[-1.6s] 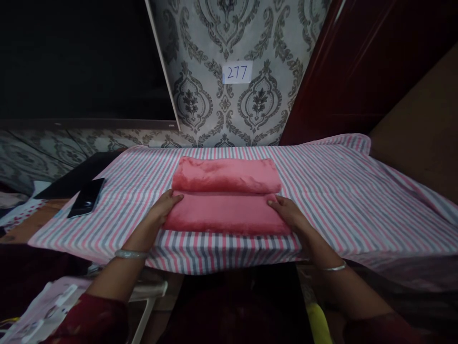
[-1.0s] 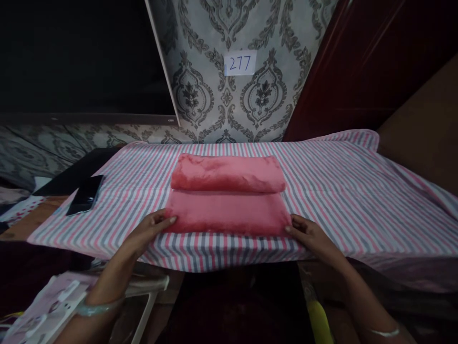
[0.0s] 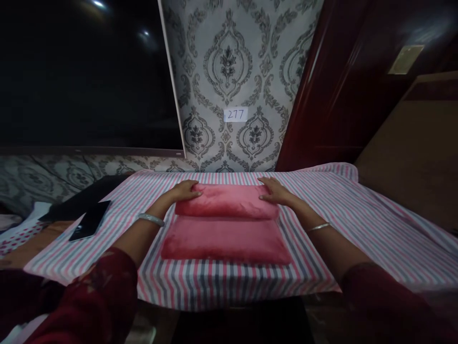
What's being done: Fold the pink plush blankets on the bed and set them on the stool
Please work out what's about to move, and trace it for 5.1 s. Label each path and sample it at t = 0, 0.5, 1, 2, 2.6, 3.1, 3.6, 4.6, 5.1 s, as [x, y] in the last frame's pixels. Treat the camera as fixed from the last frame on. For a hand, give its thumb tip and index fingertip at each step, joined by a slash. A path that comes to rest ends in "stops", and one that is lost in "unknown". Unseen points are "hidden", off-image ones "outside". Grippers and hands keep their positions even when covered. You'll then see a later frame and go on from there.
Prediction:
pink plush blanket: [226, 223] [230, 220] [231, 220] [227, 223] [229, 224] [225, 224] [225, 220] [235, 216] [235, 217]
left hand: [202, 185]/[199, 178] [180, 228]/[186, 219] [176, 246]/[185, 227] [190, 196]/[187, 196] [196, 187]/[194, 177] [192, 188]/[188, 186] [192, 207]/[184, 198] [196, 221]/[185, 208] [235, 233]/[235, 214]
right hand: [259, 197]/[255, 181] [283, 233]/[277, 220] [282, 251]/[276, 231] [269, 198]/[260, 204] [259, 192]/[262, 182] [264, 197]/[272, 191] [262, 207]/[260, 204] [280, 224]/[280, 211] [241, 236]/[236, 218]

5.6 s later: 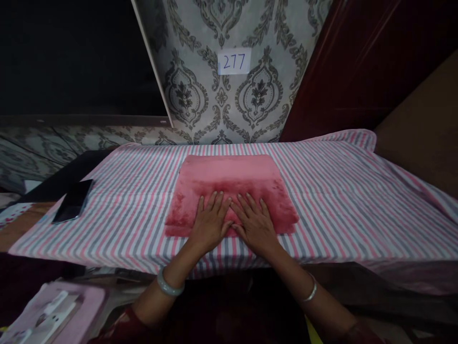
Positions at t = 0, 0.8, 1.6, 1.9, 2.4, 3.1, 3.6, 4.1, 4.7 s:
left hand: [229, 219]/[230, 199] [240, 236]/[240, 216] [213, 201]/[208, 181] [214, 204]/[209, 183] [213, 202]/[208, 183] [169, 203]/[174, 199] [171, 212]/[172, 210] [174, 218]/[176, 207] [178, 215]/[183, 211]
right hand: [232, 222]/[229, 202] [226, 215]/[219, 200] [247, 196]/[246, 180] [247, 198]/[246, 181] [248, 196]/[246, 181] [253, 206]/[248, 191] [253, 206]/[248, 191] [285, 203]/[280, 192] [295, 214]/[294, 214]

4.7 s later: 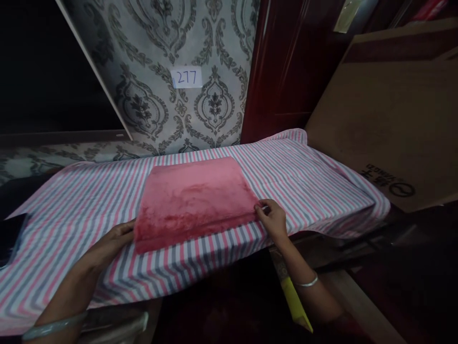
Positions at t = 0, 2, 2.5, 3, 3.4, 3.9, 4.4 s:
pink plush blanket: [195, 202] [207, 201] [207, 206] [209, 209] [210, 202] [208, 199] [207, 198]
left hand: [149, 229]/[155, 225] [151, 194]/[144, 200] [163, 174]/[156, 178] unknown
right hand: [257, 204]/[257, 204] [238, 178]/[239, 176] [226, 162]/[230, 161] [230, 166]/[233, 163] [233, 169]/[236, 164] [251, 208]/[253, 208] [254, 207]/[256, 207]

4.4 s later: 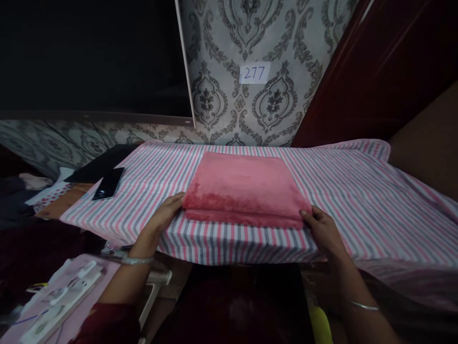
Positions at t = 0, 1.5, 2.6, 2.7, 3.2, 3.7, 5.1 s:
left hand: [188, 199]/[193, 198] [199, 191]/[198, 194] unknown
right hand: [299, 211]/[300, 212] [290, 194]/[287, 192] [288, 202]/[288, 207] [288, 203]/[288, 206] [295, 216]/[298, 222] [290, 206]/[291, 207] [292, 213]/[294, 221]

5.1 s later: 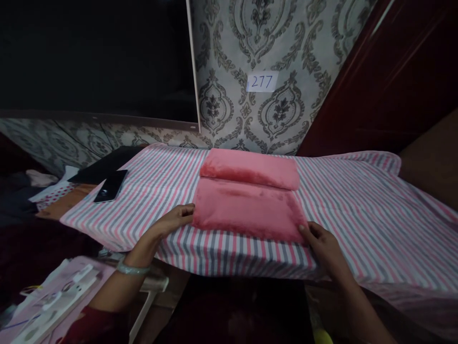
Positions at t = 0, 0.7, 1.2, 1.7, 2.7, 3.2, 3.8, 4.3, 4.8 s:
left hand: [200, 221]/[198, 218] [195, 226]/[195, 223] [189, 219]/[192, 220] [209, 191]/[206, 190] [213, 187]/[210, 184] [198, 208]/[201, 206] [192, 214]/[190, 221] [192, 213]/[191, 220] [211, 204]/[213, 191]
right hand: [298, 226]/[300, 234] [300, 242]/[299, 235] [302, 235]/[301, 235] [287, 201]/[282, 196] unknown

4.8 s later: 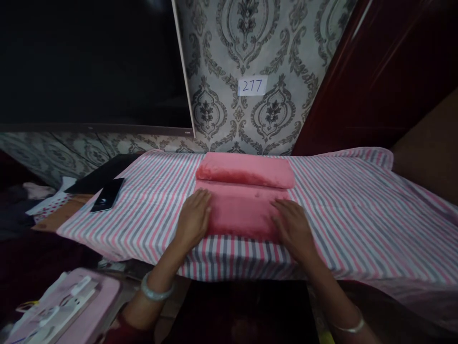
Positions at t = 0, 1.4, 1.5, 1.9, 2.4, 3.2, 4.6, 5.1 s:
left hand: [207, 208]/[209, 196] [235, 229]/[237, 210] [234, 229]/[237, 212] [239, 240]/[249, 223] [232, 237]/[239, 222] [211, 223]/[214, 217] [198, 204]/[193, 213] [199, 181]/[194, 194]
right hand: [274, 216]/[270, 205] [273, 225]/[272, 209] [273, 224]/[272, 210] [262, 183]/[257, 176] [245, 159]/[245, 154] [266, 223]/[259, 217] [301, 221]/[299, 224] [290, 184]/[287, 181]

